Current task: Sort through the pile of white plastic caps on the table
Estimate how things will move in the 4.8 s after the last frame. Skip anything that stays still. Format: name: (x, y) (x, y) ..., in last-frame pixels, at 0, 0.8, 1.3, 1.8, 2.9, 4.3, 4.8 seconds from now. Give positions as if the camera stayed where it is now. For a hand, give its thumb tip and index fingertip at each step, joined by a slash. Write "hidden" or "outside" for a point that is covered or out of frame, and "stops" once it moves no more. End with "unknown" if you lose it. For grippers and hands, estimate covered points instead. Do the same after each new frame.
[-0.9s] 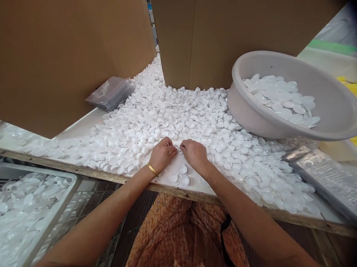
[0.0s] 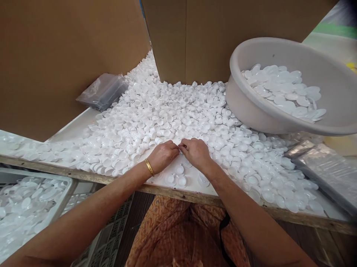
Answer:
left hand: (178, 153)/(176, 155) (180, 157)/(179, 159) (180, 158)/(177, 161) (183, 158)/(178, 161) (178, 163)/(175, 168) (168, 146)/(167, 147) (175, 153)/(174, 155)
right hand: (181, 146)/(181, 148) (183, 147)/(182, 150) (182, 149)/(183, 152) (183, 149)/(184, 153) (188, 163)/(188, 161) (180, 155)/(176, 152) (180, 154)/(179, 152)

